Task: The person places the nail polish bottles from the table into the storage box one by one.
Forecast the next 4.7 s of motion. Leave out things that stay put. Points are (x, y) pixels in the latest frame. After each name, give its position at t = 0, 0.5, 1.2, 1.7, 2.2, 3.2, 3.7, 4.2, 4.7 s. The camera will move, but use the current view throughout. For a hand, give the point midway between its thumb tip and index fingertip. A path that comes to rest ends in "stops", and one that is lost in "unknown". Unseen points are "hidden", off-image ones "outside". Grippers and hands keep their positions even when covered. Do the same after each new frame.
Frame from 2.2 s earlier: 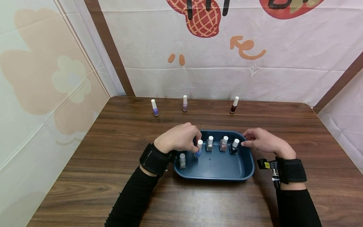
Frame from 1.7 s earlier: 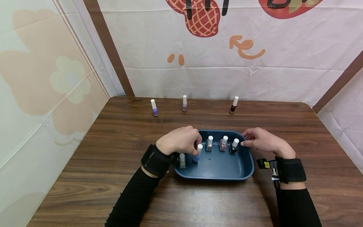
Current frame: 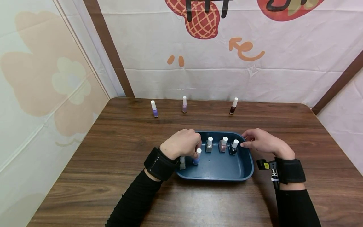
left hand: (189, 154) (189, 155) (188, 155) (189, 155) (189, 155) (177, 122) (156, 105) (143, 102) (143, 106)

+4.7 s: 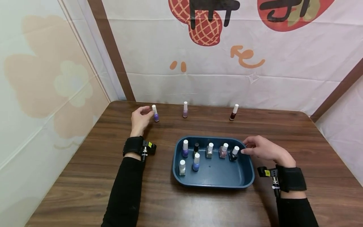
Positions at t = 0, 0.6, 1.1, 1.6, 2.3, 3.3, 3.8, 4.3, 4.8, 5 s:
purple nail polish bottle: (155, 113) (156, 113) (156, 112) (158, 111) (157, 114) (163, 111) (170, 108) (177, 109) (184, 113) (186, 115)
left hand: (145, 109) (148, 110) (149, 112) (150, 111) (150, 112) (156, 109) (162, 106) (169, 108) (176, 112) (179, 114)

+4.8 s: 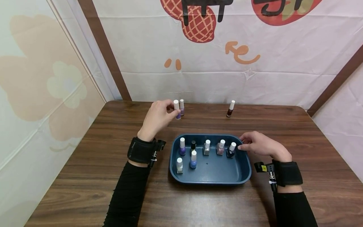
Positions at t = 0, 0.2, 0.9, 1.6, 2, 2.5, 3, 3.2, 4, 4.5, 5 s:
purple nail polish bottle: (177, 110) (179, 111) (192, 119) (208, 138) (212, 144) (214, 149) (212, 154) (211, 157) (209, 164) stops
left hand: (171, 111) (173, 112) (186, 122) (202, 139) (205, 146) (205, 149) (204, 153) (204, 156) (203, 163) (204, 163) (206, 163)

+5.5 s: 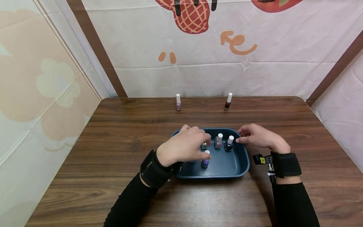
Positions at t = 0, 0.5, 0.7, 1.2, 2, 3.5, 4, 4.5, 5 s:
left hand: (202, 153) (185, 124) (177, 114) (169, 102) (171, 100) (172, 102) (172, 102) (171, 100) (172, 96)

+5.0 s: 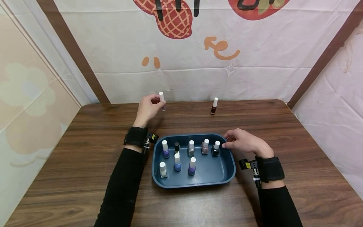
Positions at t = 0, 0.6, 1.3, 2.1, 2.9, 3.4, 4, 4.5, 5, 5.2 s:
pale mauve nail polish bottle: (163, 102) (157, 97) (164, 97) (179, 107) (198, 126) (208, 139) (212, 145) (213, 151) (214, 160) (213, 161)
left hand: (156, 101) (151, 96) (157, 97) (173, 108) (193, 128) (201, 141) (206, 147) (207, 152) (207, 160) (206, 160)

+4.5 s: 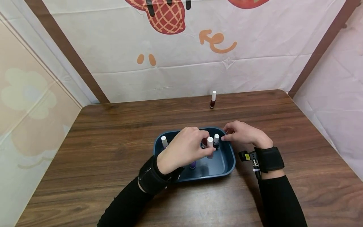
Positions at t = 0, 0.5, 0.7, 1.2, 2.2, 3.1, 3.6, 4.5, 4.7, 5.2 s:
pale mauve nail polish bottle: (210, 148) (210, 156) (210, 157) (209, 158) (207, 160) stops
left hand: (204, 149) (204, 156) (203, 157) (202, 156) (200, 158) (200, 159) (200, 159) (201, 156) (198, 147) (156, 114)

